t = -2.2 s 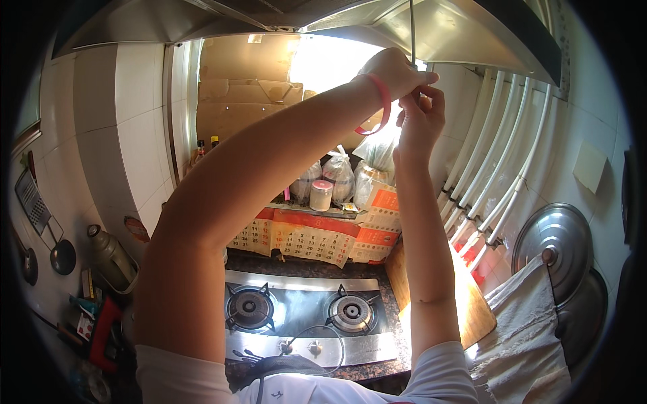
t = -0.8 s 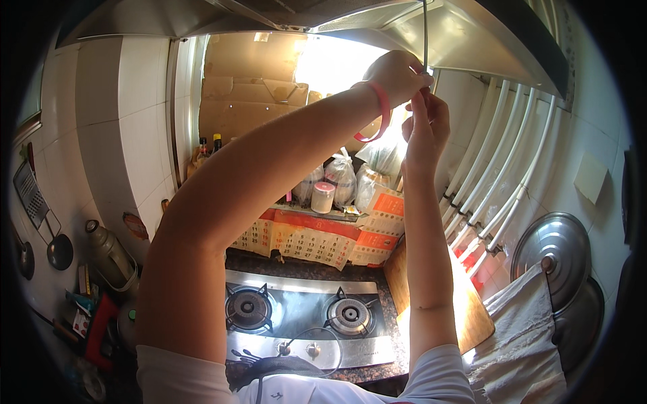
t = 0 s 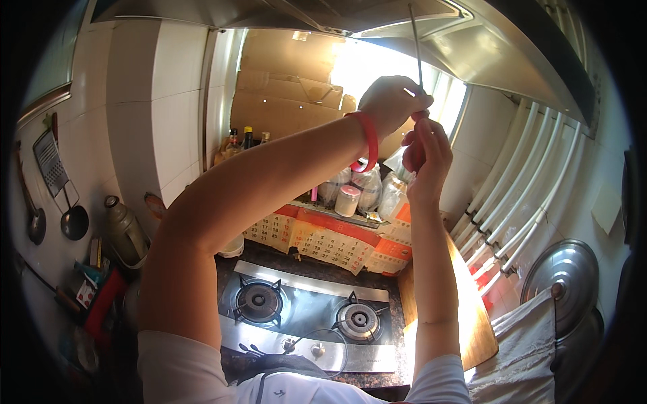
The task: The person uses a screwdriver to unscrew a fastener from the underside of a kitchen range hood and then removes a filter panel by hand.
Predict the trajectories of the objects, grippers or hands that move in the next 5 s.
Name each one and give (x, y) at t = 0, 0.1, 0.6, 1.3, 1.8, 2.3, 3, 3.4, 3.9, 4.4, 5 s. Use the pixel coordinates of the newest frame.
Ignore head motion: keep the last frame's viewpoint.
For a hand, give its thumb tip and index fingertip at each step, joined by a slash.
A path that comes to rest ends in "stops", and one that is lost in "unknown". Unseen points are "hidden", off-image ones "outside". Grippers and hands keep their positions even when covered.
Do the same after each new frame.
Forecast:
long screwdriver with dark red handle: (422, 92) (390, 91) (252, 43) (241, 29) (238, 31) (234, 31) (233, 32) (227, 25) (241, 36) (235, 35) (241, 36)
left hand: (429, 101)/(425, 103) (398, 98)/(393, 102) (257, 44)/(266, 50) (246, 31)/(253, 33) (243, 32)/(249, 34) (242, 34)/(244, 37) (239, 34)/(239, 35) (239, 28)/(236, 34) (249, 47)/(246, 54) (239, 40)/(244, 51) (251, 45)/(250, 55)
right hand: (426, 122)/(413, 120) (391, 123)/(386, 123) (261, 71)/(257, 76) (243, 53)/(236, 59) (241, 54)/(234, 59) (240, 57)/(223, 62) (244, 56)/(225, 59) (236, 47)/(216, 55) (233, 56)/(239, 60) (240, 58)/(236, 54) (243, 62)/(251, 58)

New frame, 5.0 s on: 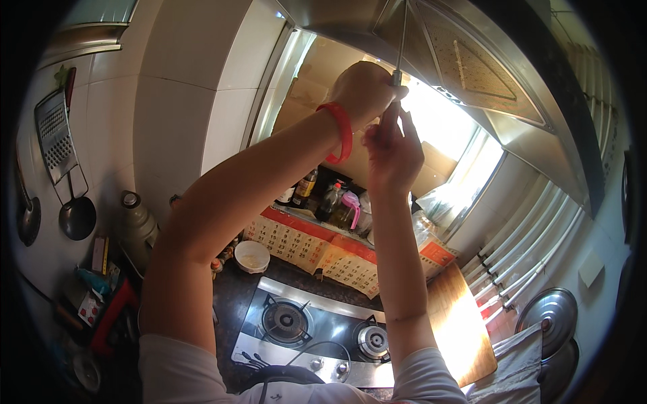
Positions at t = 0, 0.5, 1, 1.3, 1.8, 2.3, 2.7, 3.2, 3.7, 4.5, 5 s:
left hand: (405, 94)/(395, 99) (391, 98)/(378, 102) (392, 92)/(391, 108) (391, 96)/(378, 113) (391, 87)/(383, 106) (390, 88)/(380, 104) (388, 87)/(380, 107) (392, 88)/(384, 117) (394, 96)/(384, 109) (396, 90)/(393, 104) (399, 95)/(387, 106)
right hand: (406, 115)/(397, 104) (376, 109)/(374, 117) (395, 122)/(368, 112) (375, 115)/(374, 125) (394, 115)/(370, 107) (392, 111)/(368, 107) (387, 115)/(376, 119) (396, 115)/(373, 106) (378, 112)/(376, 116) (394, 117)/(375, 110) (388, 115)/(383, 115)

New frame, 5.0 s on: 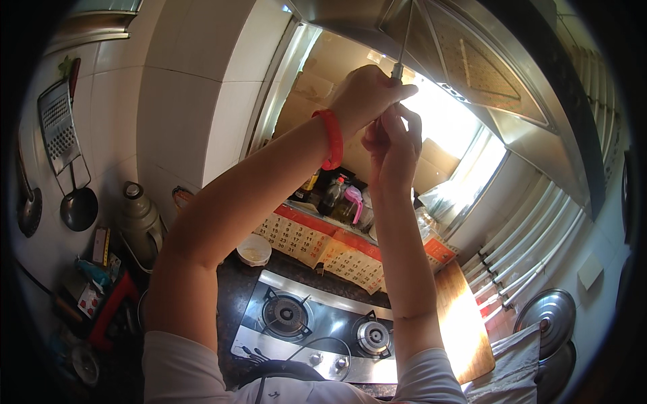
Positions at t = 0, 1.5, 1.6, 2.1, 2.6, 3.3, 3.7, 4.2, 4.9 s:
left hand: (403, 89)/(392, 100) (399, 84)/(393, 98) (406, 91)/(393, 101) (408, 87)/(402, 104) (408, 86)/(400, 100) (405, 80)/(397, 96) (402, 82)/(399, 100) (409, 85)/(407, 102) (407, 87)/(398, 102)
right hand: (393, 108)/(388, 108) (398, 109)/(397, 114) (394, 108)/(399, 114) (407, 112)/(388, 106) (407, 107)/(395, 105) (396, 103)/(388, 102) (399, 108)/(392, 107) (414, 113)/(389, 109) (393, 105)/(394, 113)

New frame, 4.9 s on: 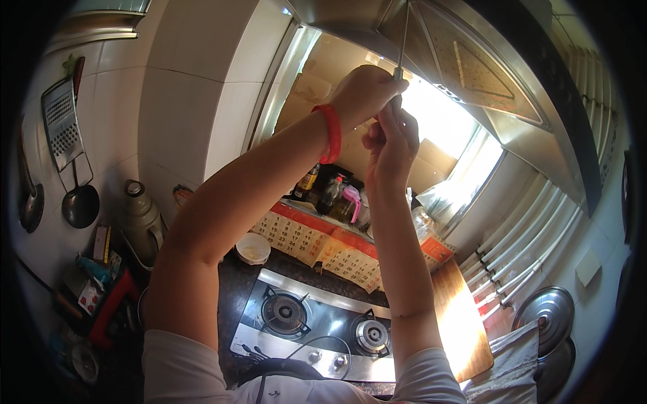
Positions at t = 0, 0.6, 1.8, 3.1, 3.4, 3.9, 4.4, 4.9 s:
long screwdriver with dark red handle: (398, 74) (397, 65) (399, 68) (449, 161) (504, 208) (526, 193) (527, 188) (527, 187)
left hand: (402, 87)/(394, 102) (404, 84)/(396, 100) (400, 86)/(404, 100) (446, 172)/(444, 177) (491, 221)/(492, 211) (492, 226)/(490, 216) (483, 222)/(478, 214) (478, 225)/(473, 219)
right hand: (388, 104)/(389, 112) (390, 104)/(386, 108) (399, 108)/(386, 104) (449, 186)/(438, 180) (498, 224)/(498, 218) (523, 207)/(518, 200) (524, 202)/(519, 195) (523, 201)/(519, 194)

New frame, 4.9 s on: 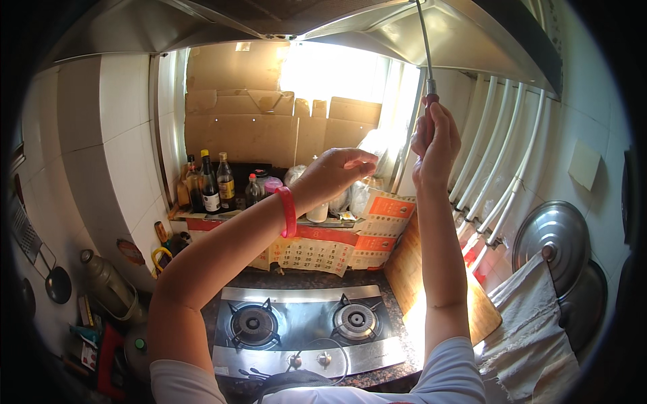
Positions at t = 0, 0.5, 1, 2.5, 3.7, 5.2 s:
long screwdriver with dark red handle: (432, 87) (424, 85) (423, 85) (419, 86) (410, 84) (418, 86)
left hand: (375, 167)/(376, 161) (371, 158)/(373, 151) (375, 140)/(376, 134) (430, 114)/(418, 119) (422, 108)/(412, 123) (425, 110)/(417, 125)
right hand: (435, 108)/(425, 102) (432, 109)/(417, 103) (427, 105)/(414, 101) (411, 125)/(418, 128) (414, 134)/(396, 129) (430, 130)/(407, 122)

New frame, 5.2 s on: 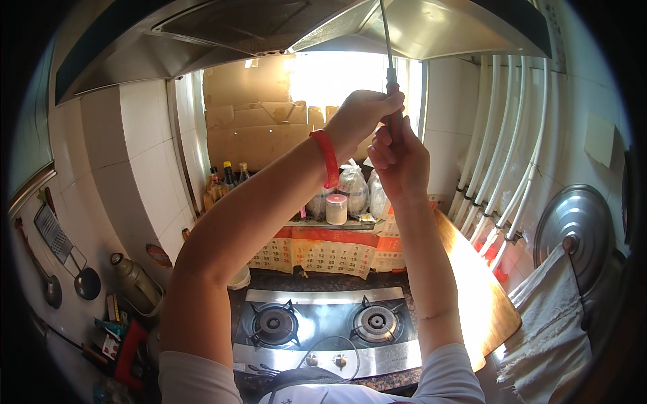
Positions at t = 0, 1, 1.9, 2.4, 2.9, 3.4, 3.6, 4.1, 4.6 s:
left hand: (402, 100)/(399, 116) (404, 93)/(404, 109) (400, 97)/(393, 109) (396, 91)/(399, 103) (323, 31)/(297, 34) (286, 13)/(269, 20) (282, 13)/(271, 20) (415, 107)/(396, 109) (400, 93)/(400, 103)
right hand: (411, 119)/(385, 114) (405, 114)/(397, 115) (391, 113)/(393, 119) (404, 111)/(390, 108) (391, 112)/(402, 106) (390, 113)/(398, 106) (396, 112)/(395, 106) (398, 107)/(406, 103) (404, 115)/(391, 115)

